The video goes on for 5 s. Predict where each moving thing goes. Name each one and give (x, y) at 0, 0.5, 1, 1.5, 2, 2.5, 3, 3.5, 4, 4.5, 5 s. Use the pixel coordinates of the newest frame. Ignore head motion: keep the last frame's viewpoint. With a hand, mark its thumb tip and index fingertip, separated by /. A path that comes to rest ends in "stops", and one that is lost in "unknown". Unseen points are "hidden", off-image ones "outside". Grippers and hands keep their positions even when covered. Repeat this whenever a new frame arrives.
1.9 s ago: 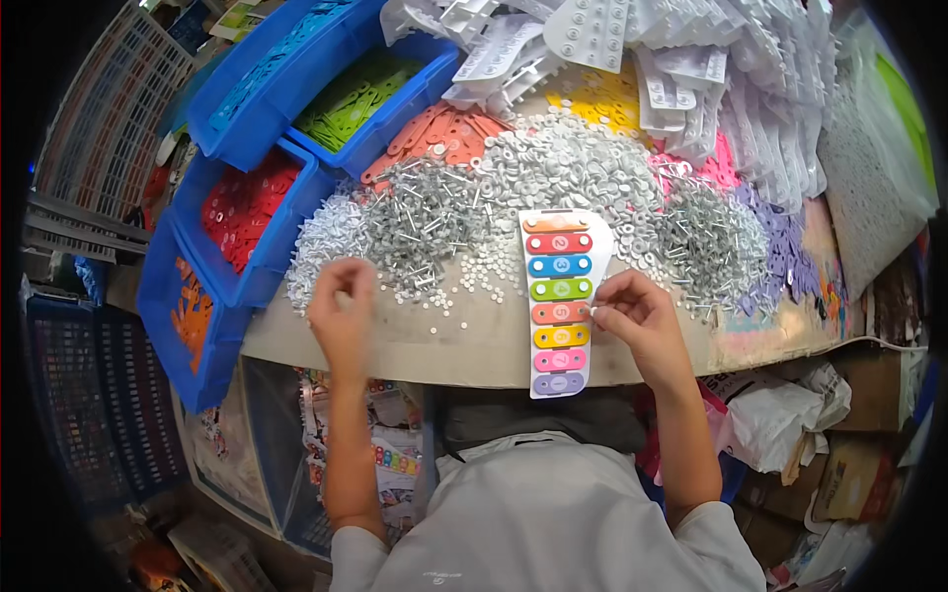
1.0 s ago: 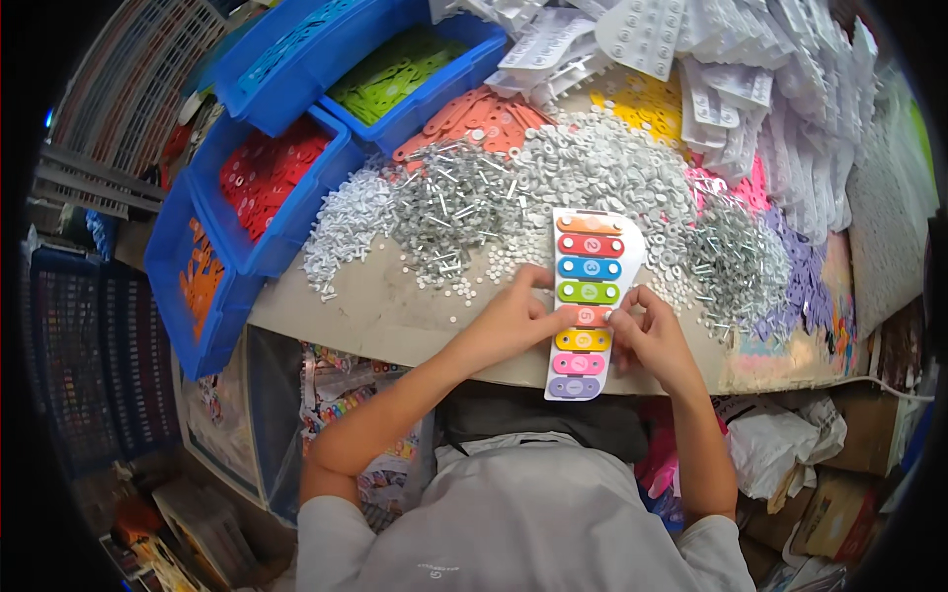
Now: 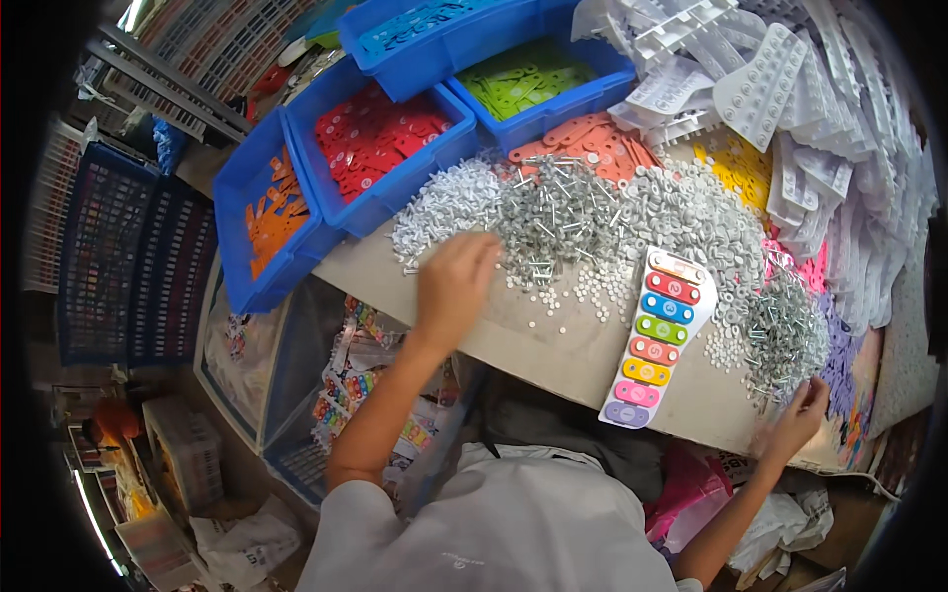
left hand: (493, 250)/(492, 244) (469, 236)/(459, 232) (451, 238)/(444, 236) (597, 358)/(603, 353) (628, 362)/(617, 330) (640, 365)/(627, 336) (572, 308)/(556, 309) (442, 231)/(440, 224) (582, 362)/(587, 362) (613, 390)/(617, 378) (627, 390)/(623, 357)
right hand: (808, 382)/(809, 380) (799, 391)/(800, 392) (799, 393)/(794, 394) (670, 377)/(666, 388) (663, 372)/(668, 372) (660, 373)/(652, 358) (762, 376)/(761, 371) (798, 404)/(801, 404) (675, 403)/(671, 412) (651, 393)/(657, 397) (643, 395)/(643, 402)

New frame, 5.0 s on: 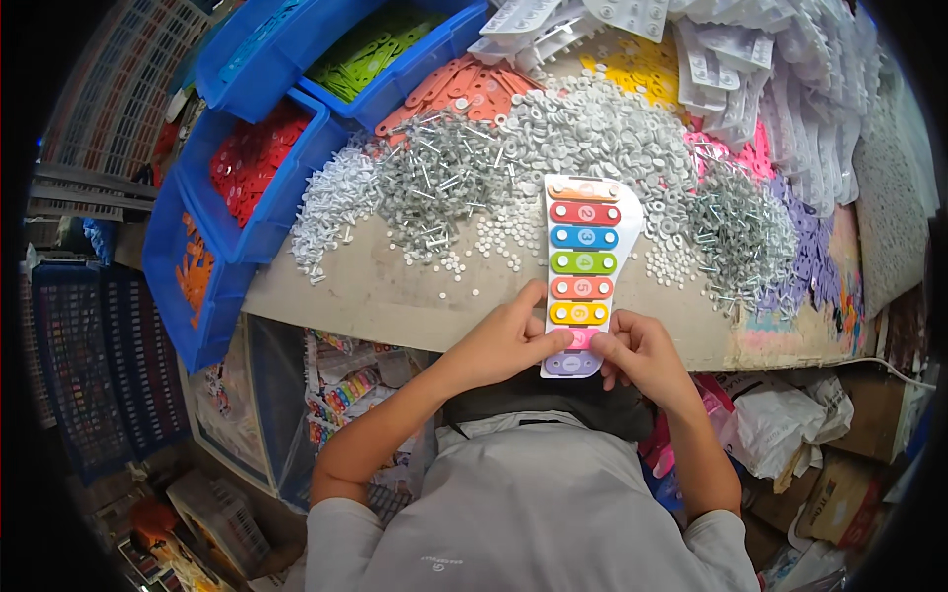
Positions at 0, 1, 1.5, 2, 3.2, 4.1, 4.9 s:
toy xylophone with rainbow keys: (582, 275) (593, 270) (593, 270) (593, 270) (596, 269) (335, 397) (384, 470)
left hand: (570, 336)/(561, 300) (520, 309)/(522, 301) (320, 277)/(319, 274) (462, 323)/(461, 314) (584, 357)/(565, 307) (361, 391)/(356, 386) (390, 460)/(394, 460)
right hand: (593, 337)/(597, 342) (792, 320)/(798, 311) (786, 311)/(790, 305) (800, 315)/(801, 314) (600, 352)/(599, 339) (479, 425)/(445, 403) (536, 297)/(541, 298)

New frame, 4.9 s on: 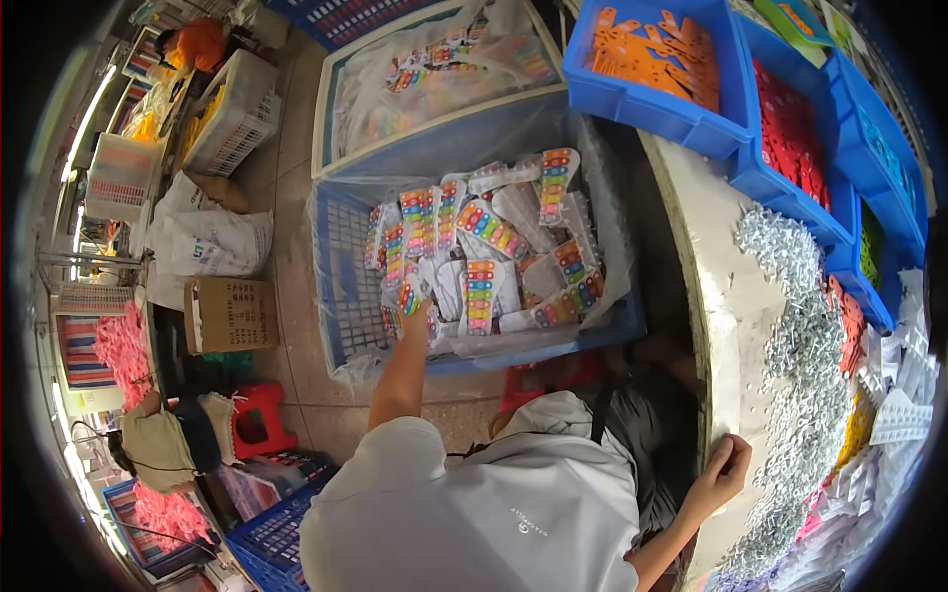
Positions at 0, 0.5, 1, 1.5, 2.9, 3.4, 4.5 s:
toy xylophone with rainbow keys: (413, 293) (444, 309) (453, 306) (453, 306) (453, 306) hidden hidden
white plastic xylophone base: (902, 419) (902, 419) (902, 419) (902, 419) (902, 419) (902, 419) (890, 462)
left hand: (424, 294)/(423, 296) (420, 286)/(410, 293) (508, 338)/(496, 320) (465, 342)/(463, 333) (559, 349)/(541, 353) (727, 426)/(719, 423) (728, 411)/(729, 409)
right hand: (732, 440)/(726, 441) (731, 444)/(727, 442) (707, 452)/(706, 453) (708, 452)/(707, 451) (713, 453)/(712, 452) (798, 458)/(804, 457) (857, 498)/(868, 490)

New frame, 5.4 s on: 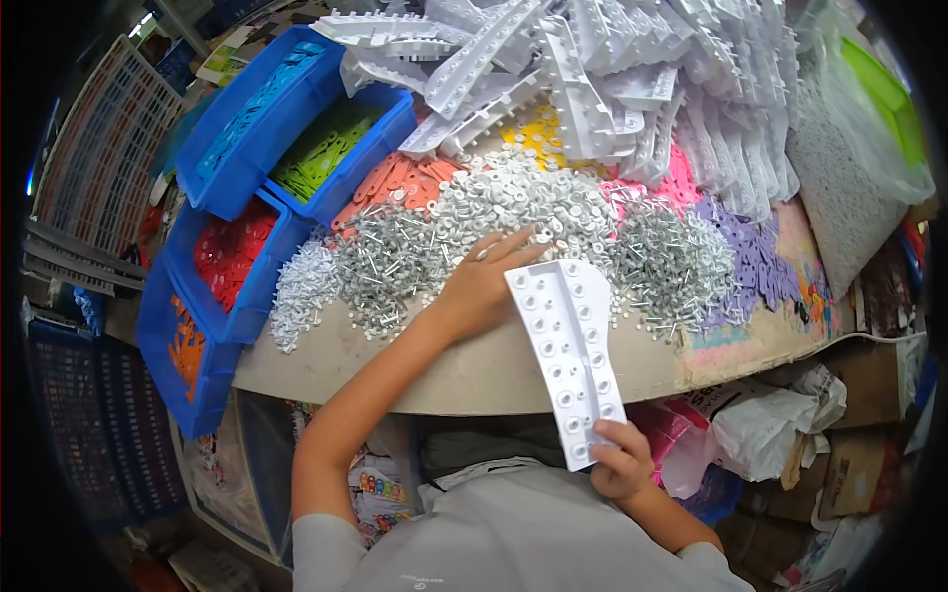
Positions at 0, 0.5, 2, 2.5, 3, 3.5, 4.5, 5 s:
white plastic xylophone base: (573, 355) (524, 332) (519, 342) stops
left hand: (524, 287)/(543, 264) (454, 267)/(467, 235) (441, 284)/(438, 282) (452, 276)/(444, 272) (484, 273)/(483, 254) (507, 269)/(501, 265) (444, 264)/(452, 254) (447, 258)/(452, 250)
right hand: (599, 444)/(593, 447) (554, 429)/(539, 420) (636, 288)/(633, 278) (528, 289)/(530, 277) (528, 296)/(527, 288) (555, 294)/(552, 283) (614, 284)/(610, 272) (531, 312)/(533, 303)

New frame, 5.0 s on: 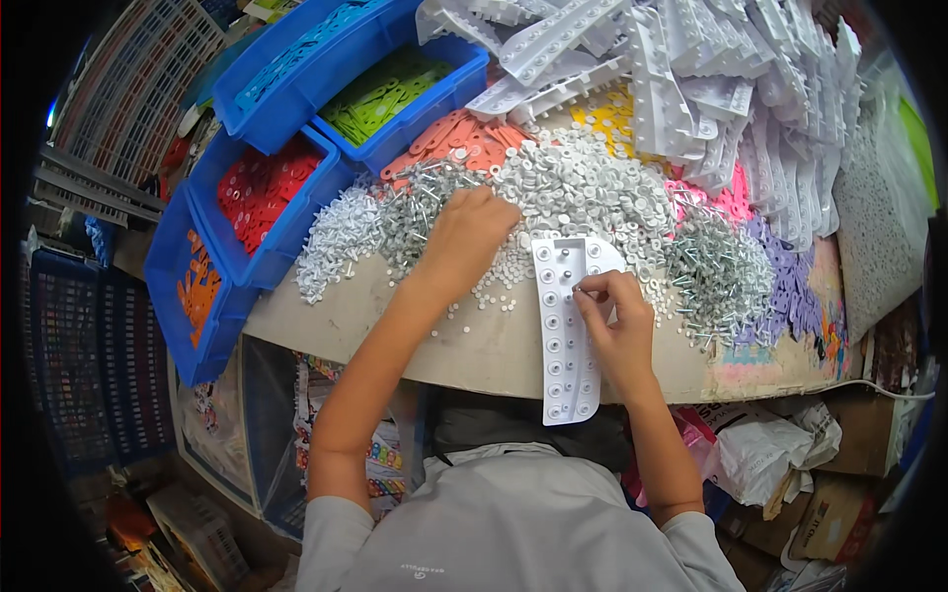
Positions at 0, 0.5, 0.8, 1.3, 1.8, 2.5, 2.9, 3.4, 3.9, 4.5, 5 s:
left hand: (502, 228)/(509, 221) (484, 217)/(491, 202) (446, 209)/(444, 192) (574, 304)/(565, 295) (585, 335)/(584, 319) (465, 251)/(462, 243) (432, 254)/(427, 244) (559, 357)/(560, 345) (575, 379)/(574, 366) (437, 311)/(437, 304) (466, 320)/(471, 304)
right hand: (582, 298)/(586, 289) (613, 299)/(613, 280) (690, 277)/(695, 260) (693, 274)/(693, 267) (645, 315)/(639, 318) (584, 346)/(599, 327) (581, 345)/(587, 338) (588, 351)/(583, 338) (603, 346)/(590, 332) (635, 329)/(635, 310) (694, 298)/(698, 290)

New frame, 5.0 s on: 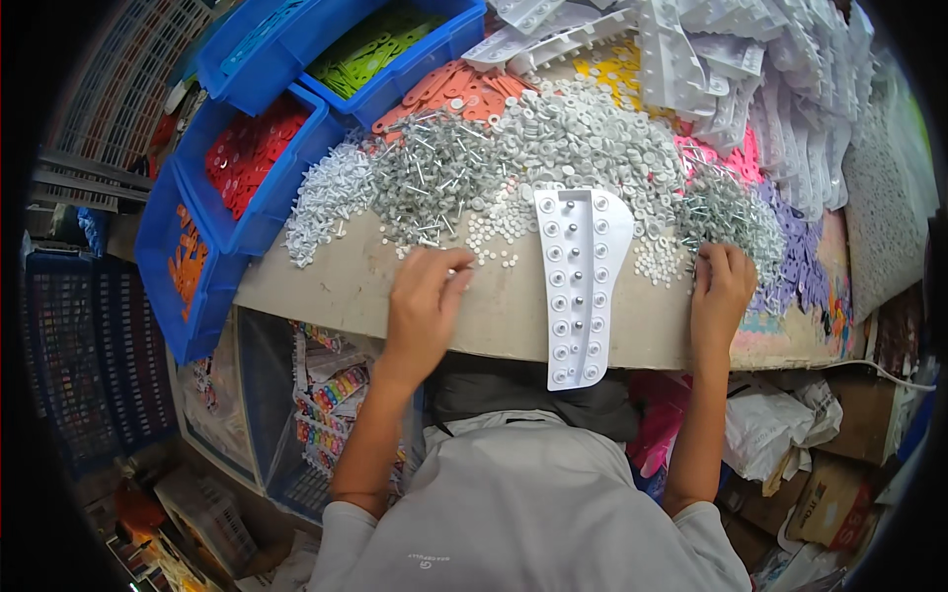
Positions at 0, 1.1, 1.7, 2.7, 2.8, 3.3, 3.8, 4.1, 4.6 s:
left hand: (464, 278)/(469, 262) (577, 356)/(584, 342) (556, 309)/(542, 258) (513, 194)/(508, 189) (534, 206)/(527, 200) (537, 237)/(535, 230) (571, 206)/(567, 200) (569, 205)/(563, 202) (549, 214)/(543, 204)
right hand: (704, 261)/(708, 252) (618, 357)/(624, 345) (583, 382)/(581, 375) (670, 246)/(674, 241) (670, 247)/(676, 242) (631, 213)/(631, 206) (621, 211)/(626, 208) (622, 210)/(625, 208) (675, 209)/(672, 200)

